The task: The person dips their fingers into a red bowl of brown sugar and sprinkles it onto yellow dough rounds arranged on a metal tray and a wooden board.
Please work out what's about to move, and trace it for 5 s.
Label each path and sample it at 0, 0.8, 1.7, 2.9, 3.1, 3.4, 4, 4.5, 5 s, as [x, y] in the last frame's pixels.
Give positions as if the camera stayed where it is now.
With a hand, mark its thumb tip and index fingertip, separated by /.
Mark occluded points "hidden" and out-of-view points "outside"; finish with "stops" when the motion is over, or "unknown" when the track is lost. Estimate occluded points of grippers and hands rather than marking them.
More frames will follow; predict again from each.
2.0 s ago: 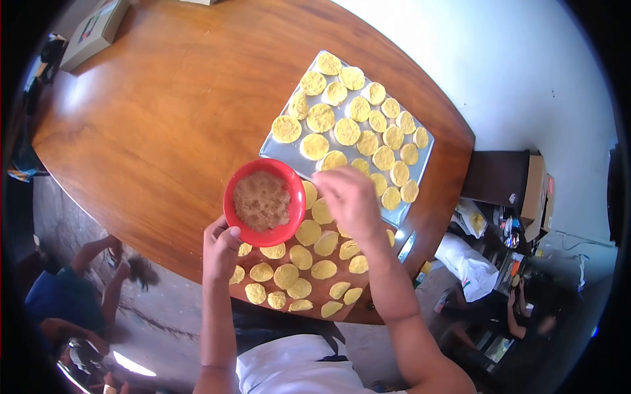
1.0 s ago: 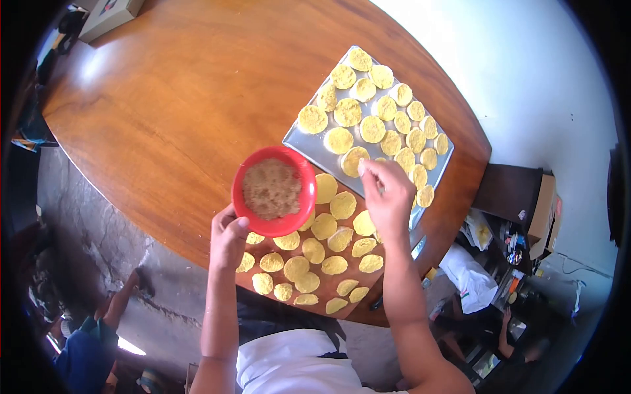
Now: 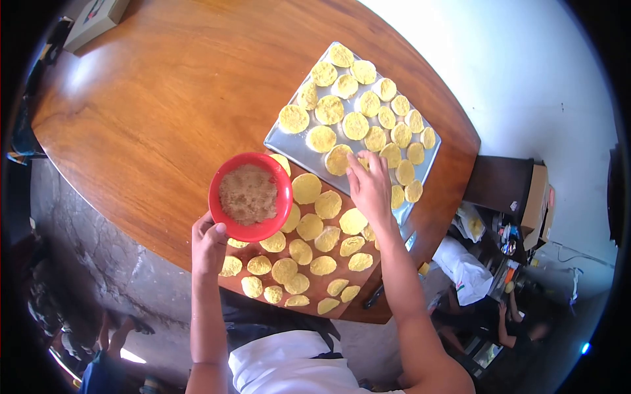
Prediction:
red bowl of brown sugar: [250, 197] [250, 197] [245, 199] [248, 199] [248, 198] [249, 198] [254, 199] [297, 213] [330, 212]
left hand: [222, 226]/[232, 208] [219, 225]/[231, 208] [214, 227]/[225, 209] [216, 227]/[228, 210] [217, 226]/[228, 210] [217, 226]/[228, 208] [222, 226]/[233, 209] [269, 236]/[276, 218] [299, 227]/[308, 214]
right hand: [351, 169]/[349, 157] [341, 164]/[347, 147] [329, 189]/[332, 168] [340, 191]/[341, 172] [340, 185]/[342, 166] [338, 193]/[339, 175] [348, 195]/[349, 177] [308, 228]/[309, 217] [354, 215]/[356, 213]

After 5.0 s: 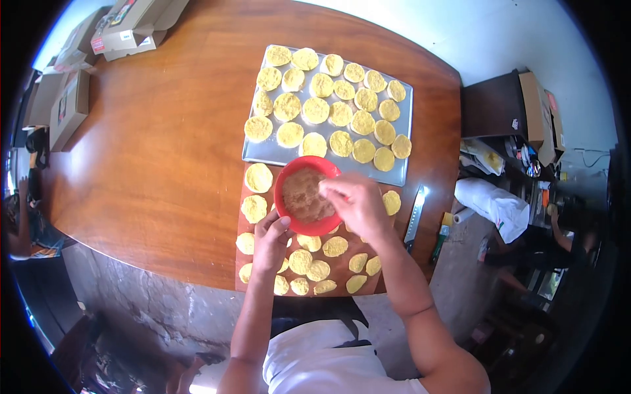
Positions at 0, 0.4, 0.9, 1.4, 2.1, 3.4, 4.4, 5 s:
red bowl of brown sugar: [310, 196] [295, 201] [272, 205] [274, 205] [278, 207] [280, 206] [288, 203] [301, 195]
left hand: [284, 218]/[293, 205] [269, 223]/[278, 208] [246, 230]/[256, 215] [249, 232]/[258, 217] [252, 231]/[262, 218] [254, 232]/[264, 216] [262, 226]/[270, 213] [277, 219]/[283, 205]
right hand: [326, 192]/[327, 189] [354, 141]/[354, 136] [358, 135]/[359, 131] [380, 143]/[379, 137] [347, 152]/[347, 142] [340, 163]/[345, 144] [345, 151]/[349, 132] [328, 199]/[327, 192]

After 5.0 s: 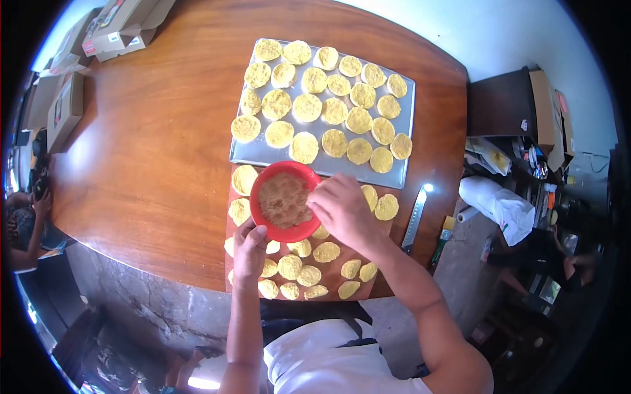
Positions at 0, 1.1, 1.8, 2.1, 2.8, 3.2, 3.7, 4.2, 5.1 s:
red bowl of brown sugar: [287, 201] [275, 208] [287, 204] [286, 203] [278, 204] [278, 204] [278, 206] [274, 210] [286, 235]
left hand: [261, 226]/[270, 211] [250, 235]/[261, 221] [262, 231]/[271, 214] [260, 229]/[269, 213] [253, 231]/[262, 215] [252, 230]/[261, 214] [252, 231]/[261, 214] [248, 235]/[259, 221] [259, 256]/[269, 238]
right hand: [314, 206]/[313, 200] [352, 140]/[350, 138] [308, 205]/[299, 198] [339, 162]/[340, 148] [334, 149]/[341, 130] [334, 159]/[336, 136] [342, 166]/[347, 144] [340, 163]/[345, 144] [316, 237]/[313, 223]

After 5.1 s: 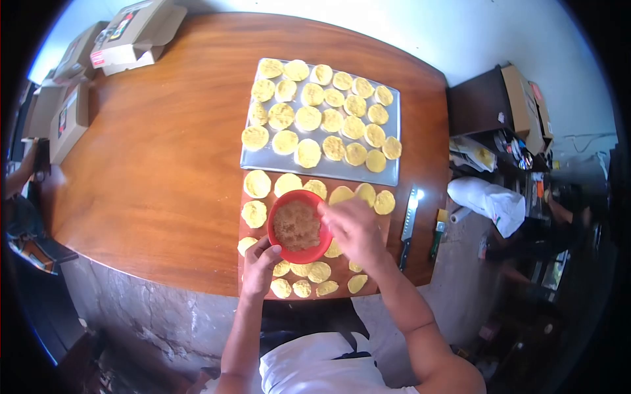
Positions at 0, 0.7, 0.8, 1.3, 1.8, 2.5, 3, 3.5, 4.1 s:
red bowl of brown sugar: [300, 227] [361, 222] [366, 220] [349, 217] [320, 218] [316, 215] [318, 215] stops
left hand: [277, 246]/[283, 232] [345, 242]/[343, 228] [354, 243]/[350, 228] [335, 242]/[334, 231] [304, 244]/[305, 229] [299, 240]/[300, 226] [302, 240]/[303, 226] stops
right hand: [329, 222]/[326, 209] [368, 234]/[368, 226] [373, 232]/[374, 226] [385, 199]/[386, 196] [363, 158]/[361, 148] [359, 170]/[357, 151] [363, 178]/[359, 158] [359, 172]/[363, 150] [353, 163]/[360, 142]

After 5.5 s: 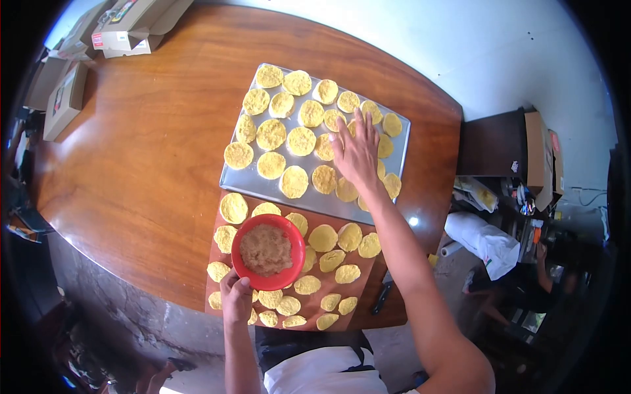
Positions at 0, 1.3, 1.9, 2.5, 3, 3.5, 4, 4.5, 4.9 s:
red bowl of brown sugar: [268, 252] [259, 256] [261, 259] [269, 258] [276, 255] [282, 253] [288, 254] [306, 269] [299, 274]
right hand: [329, 137]/[338, 118] [297, 129]/[307, 108] [307, 123]/[318, 103] [339, 121]/[353, 106] [336, 116]/[350, 99] [346, 120]/[358, 106] [403, 130]/[416, 117] [384, 133]/[395, 116] [368, 127]/[379, 112]

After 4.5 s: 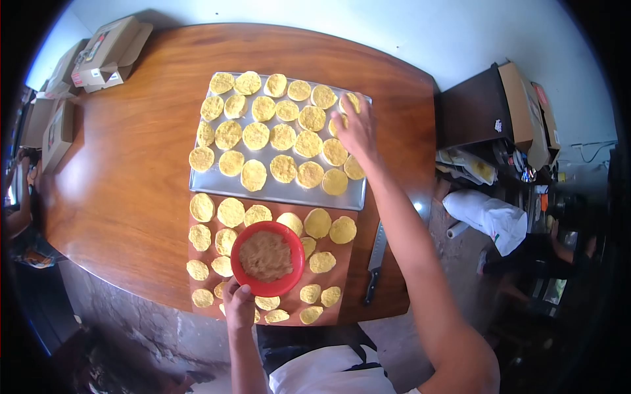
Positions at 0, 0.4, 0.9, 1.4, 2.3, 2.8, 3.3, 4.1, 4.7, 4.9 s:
red bowl of brown sugar: [267, 258] [264, 264] [253, 265] [258, 266] [262, 270] [265, 269] [281, 252] [290, 246] [276, 253] [277, 254]
left hand: [244, 287]/[252, 270] [243, 294]/[249, 279] [232, 296]/[239, 276] [237, 295]/[243, 279] [243, 302]/[250, 286] [244, 301]/[250, 284] [260, 281]/[266, 260] [270, 274]/[275, 253] [257, 282]/[264, 261] [258, 283]/[264, 262]
right hand: [335, 112]/[345, 94] [319, 110]/[331, 93] [322, 100]/[338, 84] [339, 145]/[347, 123] unknown

